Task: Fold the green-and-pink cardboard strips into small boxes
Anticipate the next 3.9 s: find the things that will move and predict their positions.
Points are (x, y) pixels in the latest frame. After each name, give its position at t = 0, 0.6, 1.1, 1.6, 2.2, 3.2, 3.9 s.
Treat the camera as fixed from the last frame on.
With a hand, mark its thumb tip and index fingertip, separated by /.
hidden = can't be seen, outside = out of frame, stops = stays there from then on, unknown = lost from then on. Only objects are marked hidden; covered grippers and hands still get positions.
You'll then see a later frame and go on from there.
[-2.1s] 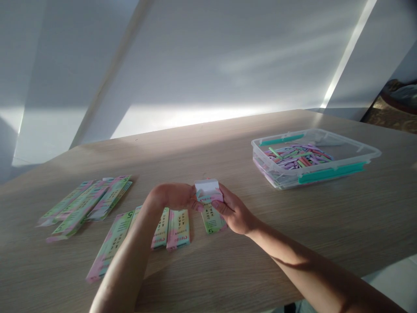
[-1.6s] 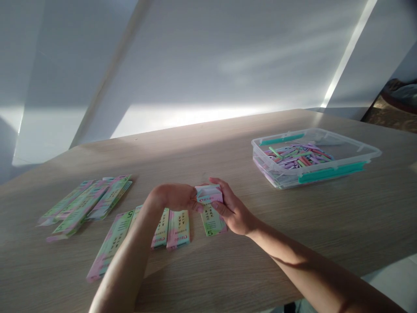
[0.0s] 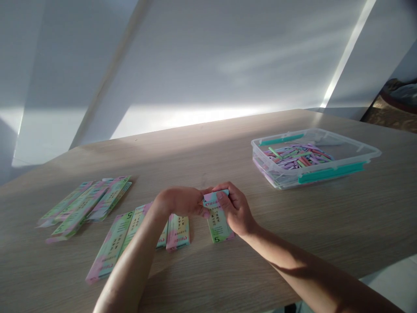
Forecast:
green-and-pink cardboard box: (219, 218) (223, 224) (224, 226) (219, 216) (219, 218) (217, 215) (218, 213)
left hand: (210, 218)/(217, 199) (212, 223)/(213, 214) (213, 224)/(212, 216) (210, 223)/(212, 212) (211, 224)/(218, 207) (207, 219)/(220, 198) (208, 219)/(220, 200)
right hand: (218, 194)/(214, 194) (220, 196)/(217, 198) (220, 203)/(218, 202) (220, 206)/(217, 204) (222, 211)/(217, 208) (218, 213)/(217, 196) (219, 216)/(217, 201)

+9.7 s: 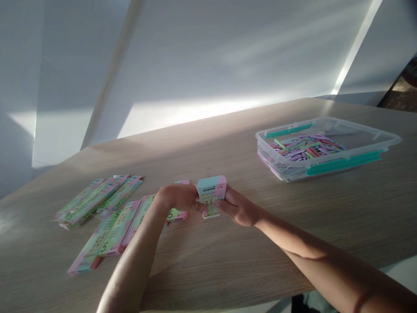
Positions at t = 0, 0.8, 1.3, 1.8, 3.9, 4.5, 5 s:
green-and-pink cardboard box: (211, 196) (210, 192) (214, 190) (214, 191) (216, 197) (217, 197) (219, 194)
left hand: (214, 220)/(219, 206) (206, 210)/(216, 197) (201, 203)/(205, 187) (198, 210)/(203, 184) unknown
right hand: (215, 202)/(205, 189) (217, 193)/(215, 176) (219, 186)/(222, 167) (218, 188)/(220, 176) (225, 177)/(221, 179) (225, 175)/(223, 178) (227, 170)/(225, 173)

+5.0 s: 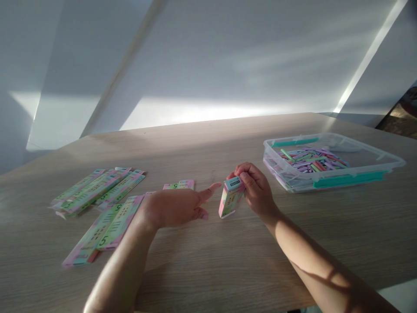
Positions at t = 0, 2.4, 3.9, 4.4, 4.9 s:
green-and-pink cardboard box: (231, 197) (220, 192) (224, 200) stops
left hand: (199, 213)/(217, 185) (213, 201)/(212, 197) unknown
right hand: (241, 173)/(238, 176) (225, 188)/(216, 179) (231, 179)/(224, 181) (229, 184)/(224, 184) (225, 193)/(221, 185)

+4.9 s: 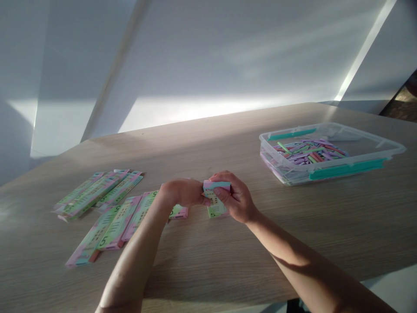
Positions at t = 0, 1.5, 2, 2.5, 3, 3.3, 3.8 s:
green-and-pink cardboard box: (216, 198) (219, 192) (213, 189) (213, 190) (212, 188) (214, 188) (219, 189)
left hand: (206, 203)/(203, 203) (206, 198)/(209, 177) (220, 207)/(216, 200) (216, 204)/(218, 195) (216, 208)/(218, 198) (219, 208)/(222, 200) (209, 201)/(216, 180)
right hand: (216, 191)/(212, 183) (227, 182)/(227, 182) (209, 193)/(204, 196) (218, 190)/(214, 181) (222, 189)/(215, 188) (224, 188)/(219, 175) (224, 182)/(221, 175)

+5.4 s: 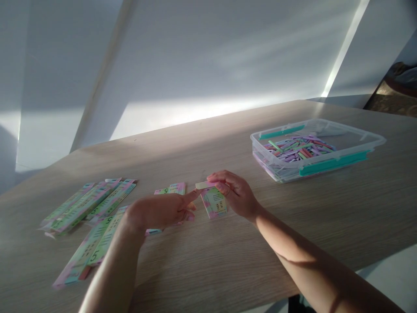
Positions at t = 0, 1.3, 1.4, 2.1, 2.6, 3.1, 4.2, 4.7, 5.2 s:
right hand: (217, 184)/(210, 182) (214, 178)/(209, 179) (214, 178)/(209, 179) (216, 181)/(212, 181) (215, 185)/(212, 184) (216, 183)/(212, 184) (211, 193)/(202, 184) stops

